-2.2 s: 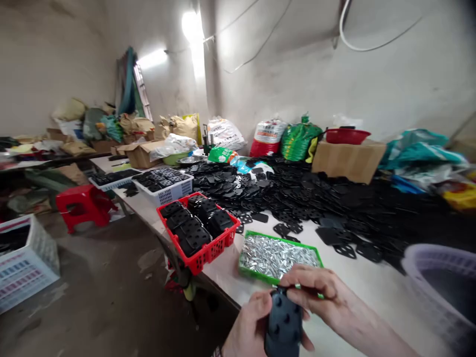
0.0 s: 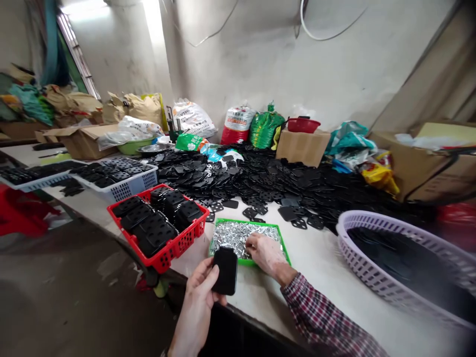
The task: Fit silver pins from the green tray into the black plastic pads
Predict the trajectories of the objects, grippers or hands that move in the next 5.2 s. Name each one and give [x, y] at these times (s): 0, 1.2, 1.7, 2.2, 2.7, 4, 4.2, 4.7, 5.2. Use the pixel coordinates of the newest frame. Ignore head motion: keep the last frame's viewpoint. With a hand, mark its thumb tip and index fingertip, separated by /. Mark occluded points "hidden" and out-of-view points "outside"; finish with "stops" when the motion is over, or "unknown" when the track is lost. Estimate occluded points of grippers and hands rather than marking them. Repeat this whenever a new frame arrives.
black plastic pad: [225, 271] [250, 266] [263, 270] [269, 277] [271, 281] [236, 280] [235, 279] [237, 278] [256, 276]
silver pin: hidden [267, 238] [268, 246] [271, 253] [271, 256] hidden hidden hidden hidden
left hand: [219, 265]/[220, 259] [250, 260]/[246, 252] [263, 264]/[264, 256] [268, 270]/[267, 260] [270, 274]/[271, 265] [227, 273]/[227, 253] [231, 271]/[228, 252] [241, 273]/[231, 252] [260, 267]/[253, 247]
right hand: [250, 246]/[248, 253] [269, 234]/[269, 239] [272, 248]/[270, 251] [282, 255]/[274, 242] [289, 259]/[278, 236] [253, 248]/[251, 253] [250, 250]/[248, 254] [253, 246]/[250, 252] [259, 257]/[255, 252]

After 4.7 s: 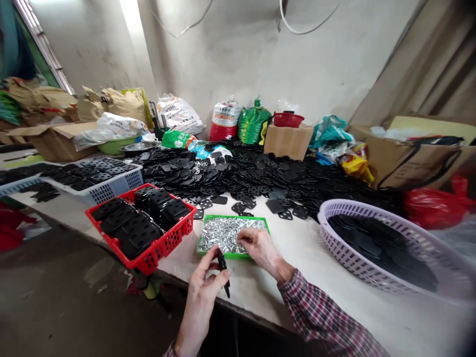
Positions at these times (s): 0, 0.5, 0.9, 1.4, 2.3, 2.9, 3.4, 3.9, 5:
black plastic pad: [223, 272] [241, 267] [244, 269] [240, 262] [239, 283] [222, 256] [198, 259] [122, 231] [113, 208]
silver pin: [238, 241] [241, 243] [247, 246] [248, 247] hidden hidden hidden hidden hidden
left hand: [226, 267]/[217, 247] [244, 259]/[238, 240] [248, 258]/[240, 241] [249, 263]/[238, 239] [237, 270]/[241, 252] [227, 253]/[221, 228] [202, 250]/[202, 228] [117, 216]/[126, 202] [109, 195]/[111, 194]
right hand: [240, 240]/[236, 246] [243, 249]/[239, 245] [257, 244]/[257, 243] [252, 253]/[248, 240] [239, 258]/[230, 260] [231, 239]/[227, 242] [216, 243]/[211, 236] [137, 215]/[129, 213] [118, 201]/[119, 201]

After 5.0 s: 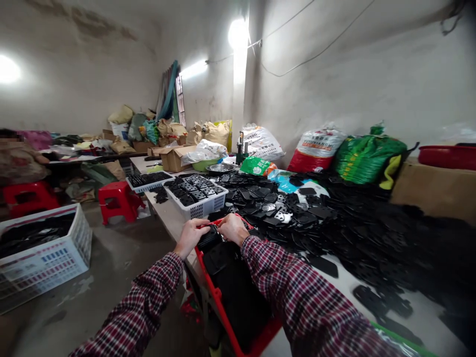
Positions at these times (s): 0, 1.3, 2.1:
red rectangular basket of pads: [234, 288] [249, 283] [249, 279]
left hand: [211, 222]/[211, 220] [204, 220]/[202, 214] [213, 233]/[210, 225]
right hand: [216, 230]/[216, 230] [260, 237]/[253, 231] [404, 331]/[377, 310]

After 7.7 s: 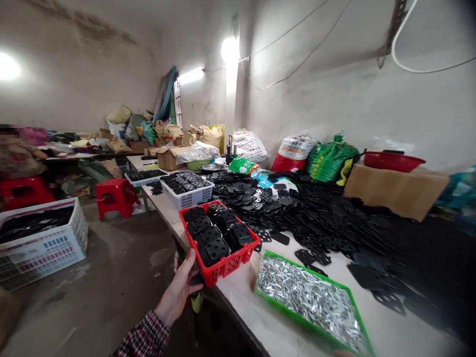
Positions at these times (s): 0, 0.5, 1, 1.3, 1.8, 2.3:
red rectangular basket of pads: [219, 241] [217, 241] [216, 239] [208, 236] [202, 235] [202, 234]

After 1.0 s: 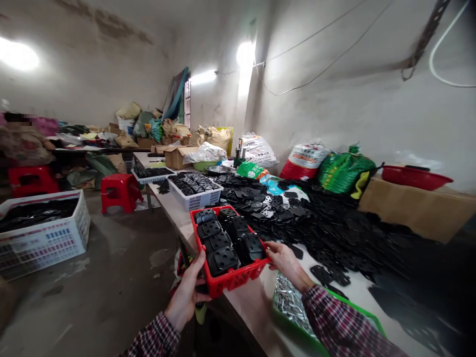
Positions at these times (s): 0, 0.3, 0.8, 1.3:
red rectangular basket of pads: [229, 248] [221, 245] [217, 243] [216, 242]
right hand: [265, 251]/[257, 248] [255, 255]/[248, 253] [243, 261]/[241, 249] [239, 261]/[238, 248]

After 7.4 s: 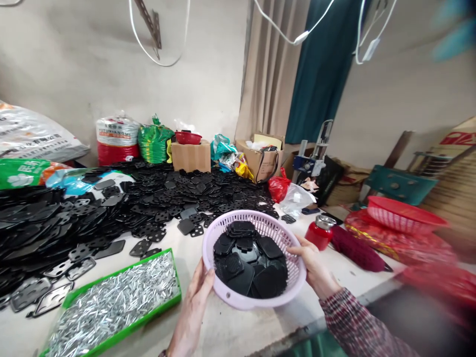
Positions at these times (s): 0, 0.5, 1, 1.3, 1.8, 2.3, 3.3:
round lilac basket: [253, 258] [280, 236] [270, 227] [265, 227] [271, 223] [271, 221] [279, 212]
batch of black plastic pads: [250, 261] [278, 239] [270, 231] [260, 238] [260, 236] [261, 236] [263, 243]
left hand: [209, 268]/[205, 255] [240, 255]/[229, 242] [265, 276]/[238, 241] [264, 274]/[231, 239] [255, 266]/[233, 245] [261, 277]/[239, 244] [252, 281]/[248, 248]
right hand: [287, 247]/[281, 230] [307, 215]/[305, 202] [291, 208]/[283, 189] [286, 208]/[274, 188] [291, 204]/[280, 184] [293, 203]/[280, 184] [304, 201]/[289, 186]

